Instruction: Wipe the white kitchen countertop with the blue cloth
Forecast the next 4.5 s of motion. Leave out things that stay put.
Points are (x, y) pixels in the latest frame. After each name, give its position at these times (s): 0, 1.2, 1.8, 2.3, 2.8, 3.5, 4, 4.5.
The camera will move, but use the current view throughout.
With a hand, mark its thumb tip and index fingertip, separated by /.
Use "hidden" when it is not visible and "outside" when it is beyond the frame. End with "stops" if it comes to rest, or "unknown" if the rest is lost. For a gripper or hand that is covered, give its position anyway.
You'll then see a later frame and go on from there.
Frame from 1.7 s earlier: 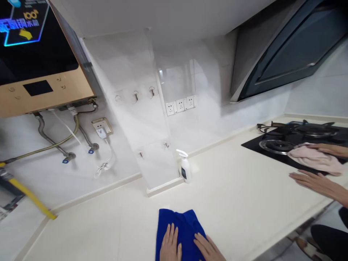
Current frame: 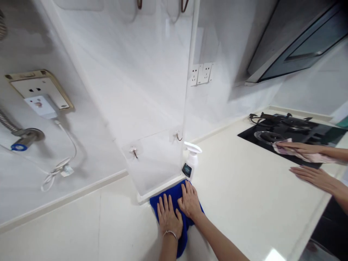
blue cloth: (177, 209) outside outside outside outside (255, 231) (246, 201) (215, 218)
right hand: (180, 198)/(182, 184) outside/(207, 260) (155, 245)/(156, 224) outside outside (268, 238)/(257, 215) (253, 204)/(249, 190) unknown

